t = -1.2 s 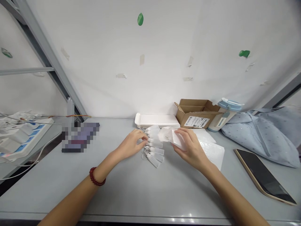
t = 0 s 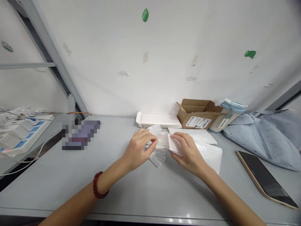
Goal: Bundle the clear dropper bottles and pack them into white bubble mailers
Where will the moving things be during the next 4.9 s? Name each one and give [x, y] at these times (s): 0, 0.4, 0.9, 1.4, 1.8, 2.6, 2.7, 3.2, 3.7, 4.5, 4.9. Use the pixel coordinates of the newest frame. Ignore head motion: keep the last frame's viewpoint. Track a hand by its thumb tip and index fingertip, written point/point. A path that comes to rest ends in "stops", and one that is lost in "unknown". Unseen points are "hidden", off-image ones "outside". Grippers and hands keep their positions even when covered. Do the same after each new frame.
white bubble mailer: [198, 154] [199, 154] [205, 152] [206, 152] [206, 152] [204, 152] [202, 152] [198, 155] [198, 155] [194, 156] [194, 155]
clear dropper bottle: hidden hidden [155, 133] [155, 133] [154, 133] [157, 132] [159, 134] [159, 142] hidden hidden hidden
left hand: [156, 141]/[158, 144] [157, 151]/[169, 152] [146, 138]/[147, 137] [145, 137]/[152, 135] [142, 131]/[148, 126] [148, 131]/[151, 130] [151, 135]/[155, 135] [156, 141]/[157, 138] [159, 144]/[159, 147] [164, 153]/[157, 154] [164, 151]/[160, 156]
right hand: [173, 150]/[170, 137] [172, 151]/[169, 139] [177, 143]/[177, 132] [178, 143]/[178, 132] [178, 143]/[178, 132] [176, 145]/[176, 133] [175, 146]/[174, 134] [174, 153]/[170, 140] [175, 152]/[170, 139] [175, 158]/[167, 145] [175, 158]/[167, 144]

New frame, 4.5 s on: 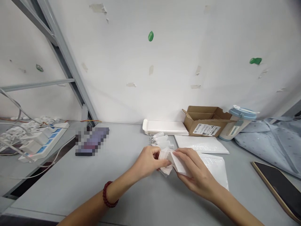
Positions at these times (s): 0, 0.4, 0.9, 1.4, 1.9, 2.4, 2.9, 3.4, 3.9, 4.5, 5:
white bubble mailer: [203, 166] [201, 165] [188, 161] [176, 161] [176, 159] [186, 155] [191, 153] [202, 159] [211, 141] [206, 142] [202, 142]
left hand: [171, 162]/[164, 162] [171, 161]/[167, 166] [169, 162]/[166, 162] [171, 164]/[170, 162] [172, 166]/[171, 166] [171, 157]/[171, 156] [164, 143]/[166, 158] [175, 156]/[184, 154] [187, 140]/[184, 135] [164, 132]/[165, 129] [162, 125]/[163, 128]
right hand: [183, 168]/[174, 154] [183, 168]/[175, 153] [178, 168]/[174, 151] [180, 166]/[173, 149] [182, 167]/[174, 152] [187, 165]/[176, 159] [190, 159]/[179, 157] [192, 160]/[183, 160] [197, 140]/[196, 137] [191, 147]/[191, 141] [193, 149]/[189, 139]

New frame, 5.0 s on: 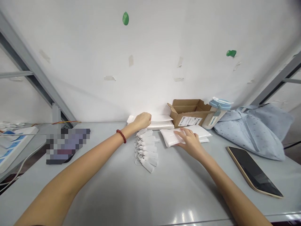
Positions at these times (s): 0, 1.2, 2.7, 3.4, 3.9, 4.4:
white bubble mailer: [151, 119] [150, 148] [171, 152] [176, 147] stops
left hand: [148, 120]/[149, 123] [149, 160]/[154, 160] [144, 144]/[143, 152] [133, 137]/[135, 138] stops
right hand: [178, 141]/[175, 132] [167, 152]/[164, 156] [169, 156]/[165, 147] [169, 149]/[168, 139] stops

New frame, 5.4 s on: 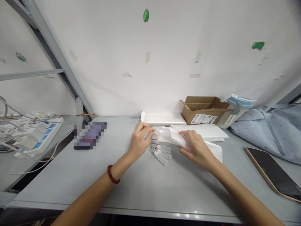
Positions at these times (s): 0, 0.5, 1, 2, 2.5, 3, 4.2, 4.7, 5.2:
clear dropper bottle: hidden hidden [158, 130] [158, 131] [155, 129] [155, 127] [133, 145] [139, 142] [152, 132]
left hand: [154, 131]/[158, 131] [147, 131]/[150, 129] [150, 133]/[151, 134] [150, 131]/[151, 132] [147, 127]/[148, 128] [145, 124]/[146, 125] [138, 135]/[143, 136] [139, 143]/[141, 143] [153, 134]/[152, 131]
right hand: [182, 146]/[179, 137] [185, 141]/[185, 130] [185, 142]/[184, 131] [185, 141]/[184, 132] [184, 141]/[183, 131] [184, 142]/[183, 132] [185, 142]/[184, 131] [184, 143]/[182, 133] [182, 146]/[179, 136]

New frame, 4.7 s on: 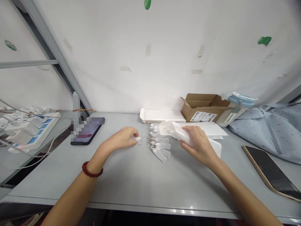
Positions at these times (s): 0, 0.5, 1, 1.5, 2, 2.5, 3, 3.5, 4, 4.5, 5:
white bubble mailer: [191, 138] [190, 141] [191, 141] [189, 143] [188, 145] [186, 144] [183, 150] [189, 144] [196, 148] [218, 153] [219, 153]
clear dropper bottle: [137, 139] [150, 129] [158, 132] [160, 137] hidden hidden hidden hidden hidden hidden hidden
left hand: [138, 140]/[139, 140] [152, 131]/[151, 127] [155, 135]/[158, 132] [159, 137]/[161, 135] [161, 142]/[165, 143] [159, 140]/[159, 134] [164, 147]/[159, 147] [160, 132]/[162, 137] [166, 148]/[175, 140] [178, 157]/[178, 163] [187, 160]/[181, 143]
right hand: [183, 140]/[182, 130] [181, 144]/[179, 133] [181, 144]/[178, 133] [179, 147]/[175, 136] [178, 150]/[173, 138] [179, 150]/[175, 137] [172, 159]/[169, 143] [183, 148]/[170, 133] [185, 148]/[178, 154] [184, 147]/[180, 148] [184, 144]/[183, 147]

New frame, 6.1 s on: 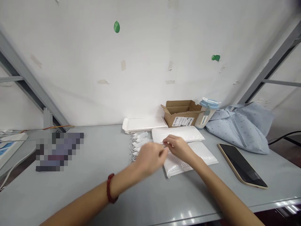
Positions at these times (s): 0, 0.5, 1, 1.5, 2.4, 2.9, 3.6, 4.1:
white bubble mailer: [144, 124] [144, 124] [144, 124] [146, 123] [147, 122] [157, 133] [164, 150] [166, 153]
left hand: [166, 149]/[162, 159] [158, 132]/[158, 133] unknown
right hand: [166, 143]/[164, 144] [177, 145]/[177, 128] [178, 143]/[176, 130] [177, 142]/[176, 130] [173, 136]/[172, 128] [171, 139]/[167, 143] [160, 162]/[152, 149] [160, 166]/[151, 148]

